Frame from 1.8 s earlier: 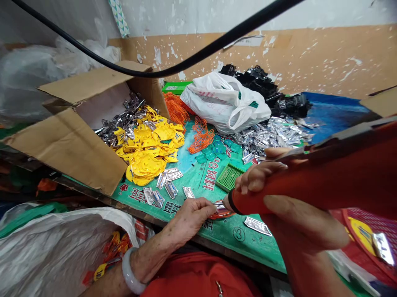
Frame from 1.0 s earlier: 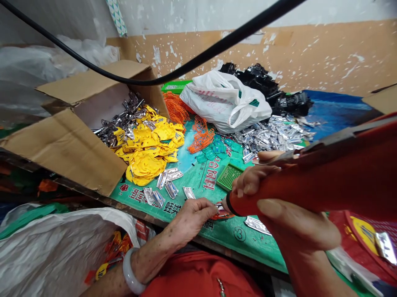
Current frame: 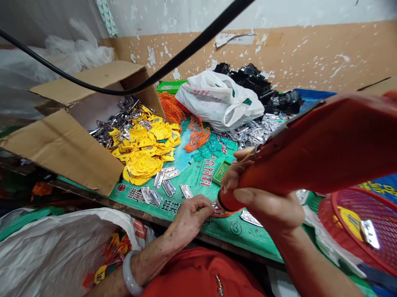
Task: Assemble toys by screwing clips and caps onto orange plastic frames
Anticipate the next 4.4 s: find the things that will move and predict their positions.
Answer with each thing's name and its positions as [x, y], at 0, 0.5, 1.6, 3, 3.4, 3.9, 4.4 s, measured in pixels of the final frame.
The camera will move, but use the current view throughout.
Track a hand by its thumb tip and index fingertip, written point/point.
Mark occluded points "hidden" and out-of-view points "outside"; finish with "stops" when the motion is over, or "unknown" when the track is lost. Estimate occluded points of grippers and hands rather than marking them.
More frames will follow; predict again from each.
orange electric screwdriver: [307, 154] [321, 170] [332, 102] stops
orange plastic toy frame: [221, 211] [224, 216] [162, 226] [180, 244] [221, 265] [227, 249] [259, 229]
left hand: [215, 208]/[219, 216] [215, 210]/[216, 221] [180, 200]/[189, 196] [179, 193]/[172, 202] [204, 216]/[198, 220] [210, 210]/[212, 212] [251, 239]/[244, 215]
right hand: [232, 191]/[237, 156] [234, 200]/[237, 174] [257, 221]/[252, 220] [265, 276]/[259, 267] [228, 292]/[233, 244] [256, 267]/[246, 261] [272, 255]/[261, 250]

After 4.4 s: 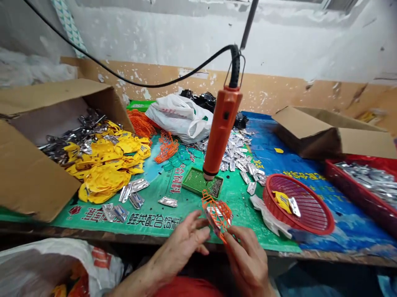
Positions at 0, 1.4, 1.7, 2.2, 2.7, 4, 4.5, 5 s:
orange plastic toy frame: [217, 217] [211, 208] [217, 217] [207, 210] [187, 212] [184, 217] [187, 218] [165, 207]
left hand: [208, 224]/[207, 209] [194, 210]/[202, 202] [189, 208]/[198, 203] [187, 208]/[190, 204] [178, 201]/[195, 204] [180, 201]/[197, 209] [181, 199]/[203, 206] [158, 190]/[179, 194]
right hand: [228, 237]/[219, 234] [195, 231]/[187, 220] [229, 233]/[232, 227] [226, 227]/[228, 222] unknown

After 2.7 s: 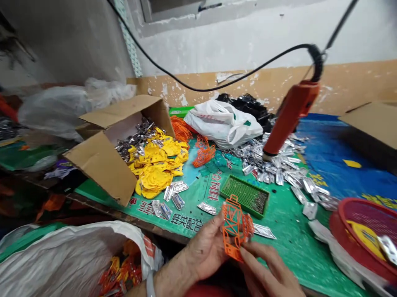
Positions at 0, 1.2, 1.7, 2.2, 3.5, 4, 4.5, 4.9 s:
orange plastic toy frame: [234, 228] [228, 230] [233, 233] [210, 216] [188, 212] [203, 217] [232, 243] [226, 245]
yellow plastic cap: hidden hidden hidden hidden [181, 162] [234, 191] [236, 199] [232, 212]
left hand: [225, 213]/[243, 221] [222, 212]/[244, 226] [224, 211]/[250, 224] [203, 198]/[224, 206] [182, 194]/[192, 195] [197, 194]/[205, 196] [232, 227]/[241, 225] [226, 216]/[235, 219]

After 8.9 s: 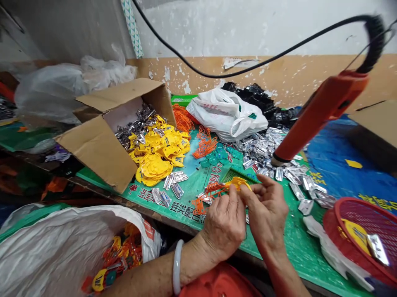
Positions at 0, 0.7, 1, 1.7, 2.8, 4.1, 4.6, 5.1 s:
orange electric screwdriver: [318, 116] [318, 116] [318, 116] [318, 116] [295, 137] [286, 132] [282, 135] [280, 135]
orange plastic toy frame: [212, 196] [222, 241] [223, 243] [229, 236] [227, 235] [228, 232] stops
yellow plastic cap: [239, 185] [236, 210] [236, 213] [235, 207] stops
left hand: [238, 206]/[241, 192] [234, 210]/[232, 215] [237, 215]/[237, 218] [239, 210]/[241, 213] [236, 207]/[240, 210] [238, 206]/[241, 211] stops
right hand: [245, 183]/[254, 176] [234, 204]/[232, 204] [234, 207]/[231, 205] [295, 141]/[318, 121] [258, 157]/[267, 157] [253, 152]/[259, 154] [250, 154]/[255, 154] [250, 154]/[255, 155]

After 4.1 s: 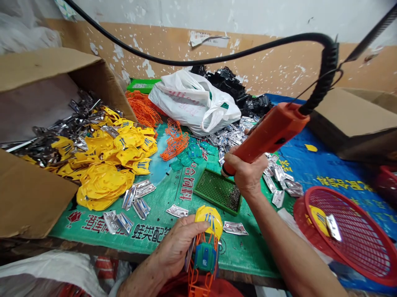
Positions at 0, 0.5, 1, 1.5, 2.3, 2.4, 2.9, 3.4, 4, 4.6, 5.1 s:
orange electric screwdriver: [267, 136] [262, 138] [260, 139] [269, 136] [315, 184] [314, 184] [303, 185] [303, 197] [307, 207] [306, 208] [295, 207]
orange plastic toy frame: [203, 262] [203, 262] [203, 262] [204, 260] [204, 268] [203, 268] [204, 268] [201, 272] [201, 277] stops
yellow plastic cap: [208, 221] [208, 221] [208, 221] [207, 220] [208, 224] [208, 224] [208, 224] [207, 227] [208, 231] stops
left hand: [213, 223]/[217, 226] [214, 223]/[217, 226] [214, 222]/[216, 224] [213, 221]/[217, 224] [213, 228]/[216, 226] [213, 228]/[215, 226] [213, 228]/[216, 225] [210, 220]/[214, 227] [212, 224]/[213, 231] [214, 229]/[214, 235] [211, 224]/[211, 236]
right hand: [226, 154]/[232, 156] [223, 155]/[229, 154] [223, 156]/[228, 156] [225, 155]/[232, 157] [235, 201]/[247, 182] [233, 202]/[242, 191] [226, 203]/[233, 199] [226, 209]/[232, 204] [234, 215]/[243, 198] [231, 219]/[240, 199] [239, 217]/[263, 161]

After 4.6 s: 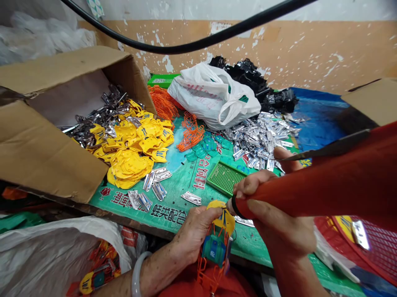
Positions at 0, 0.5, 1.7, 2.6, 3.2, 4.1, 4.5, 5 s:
orange electric screwdriver: [329, 181] [320, 180] [374, 171] [363, 174] [381, 181] outside [393, 182] outside
orange plastic toy frame: [214, 254] [213, 253] [203, 245] [207, 245] [206, 243] [207, 244] [207, 244] [205, 242]
yellow plastic cap: [221, 216] [220, 216] [206, 201] [211, 204] [210, 203] [211, 203] [212, 203] [207, 201]
left hand: [226, 214]/[226, 220] [224, 209]/[223, 220] [203, 196]/[216, 200] [208, 202]/[218, 203] [209, 200]/[218, 204] [210, 199]/[221, 200] [212, 200]/[222, 201] [204, 196]/[215, 198]
right hand: [247, 199]/[258, 182] [257, 194]/[285, 147] [257, 196]/[266, 184] [252, 205]/[264, 193] [280, 204]/[287, 195] [271, 206]/[281, 196] [265, 204]/[282, 196] [266, 204]/[283, 196]

